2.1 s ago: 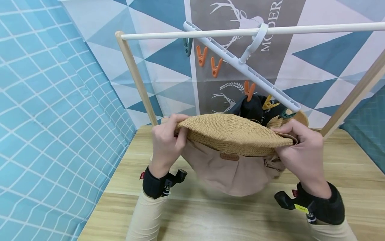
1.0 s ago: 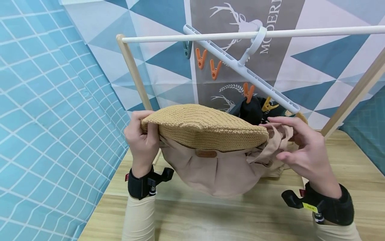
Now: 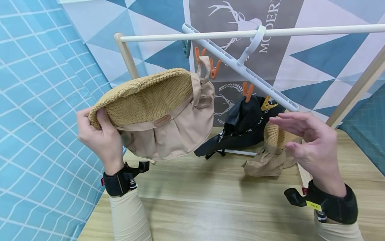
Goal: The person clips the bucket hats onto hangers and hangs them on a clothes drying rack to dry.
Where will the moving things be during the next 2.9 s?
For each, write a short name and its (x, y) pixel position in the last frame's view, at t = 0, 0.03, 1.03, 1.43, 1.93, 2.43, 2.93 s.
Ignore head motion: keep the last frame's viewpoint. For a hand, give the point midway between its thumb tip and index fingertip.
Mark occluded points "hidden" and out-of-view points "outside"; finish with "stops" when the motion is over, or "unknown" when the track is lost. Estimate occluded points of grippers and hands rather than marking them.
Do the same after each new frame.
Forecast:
straw bucket hat with pinkish-beige brim: (159, 114) (158, 114) (175, 125) (177, 126) (177, 125) (175, 126) hidden
pale blue hanger with colored clips: (240, 68) (240, 68) (239, 68) (241, 68) (243, 72) (250, 74) hidden
left hand: (96, 106) (96, 106) (134, 106) (139, 106) (136, 107) (135, 107) unknown
right hand: (278, 126) (279, 125) (290, 107) (293, 110) (304, 114) (318, 113) unknown

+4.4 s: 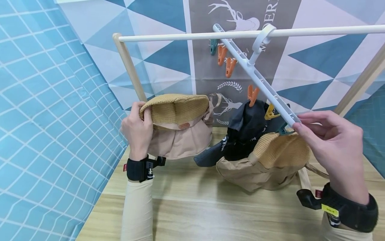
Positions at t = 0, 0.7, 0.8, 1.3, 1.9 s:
straw bucket hat with pinkish-beige brim: (179, 125) (200, 114) (204, 114) (210, 116) hidden
left hand: (142, 104) (171, 89) (175, 88) (184, 89) unknown
right hand: (296, 121) (298, 116) (299, 115) (313, 82) unknown

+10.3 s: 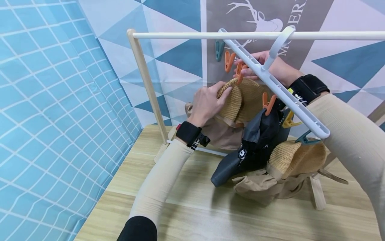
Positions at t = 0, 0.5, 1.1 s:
left hand: (227, 86) (209, 106) (198, 109)

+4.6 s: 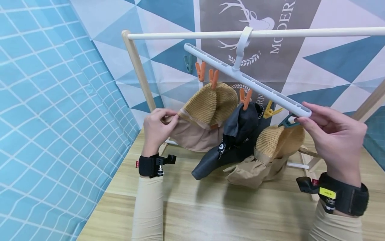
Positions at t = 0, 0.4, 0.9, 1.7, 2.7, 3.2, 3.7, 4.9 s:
straw bucket hat with pinkish-beige brim: (203, 117) (198, 120) (194, 126) (189, 124) (190, 122) (191, 121) (192, 121) (189, 115)
pale blue hanger with colored clips: (236, 74) (231, 74) (227, 74) (219, 73) stops
left hand: (173, 115) (169, 121) (169, 133) (164, 131) (167, 126) (168, 125) (167, 125) (164, 115)
right hand: (302, 110) (300, 99) (294, 85) (281, 84) (353, 101) unknown

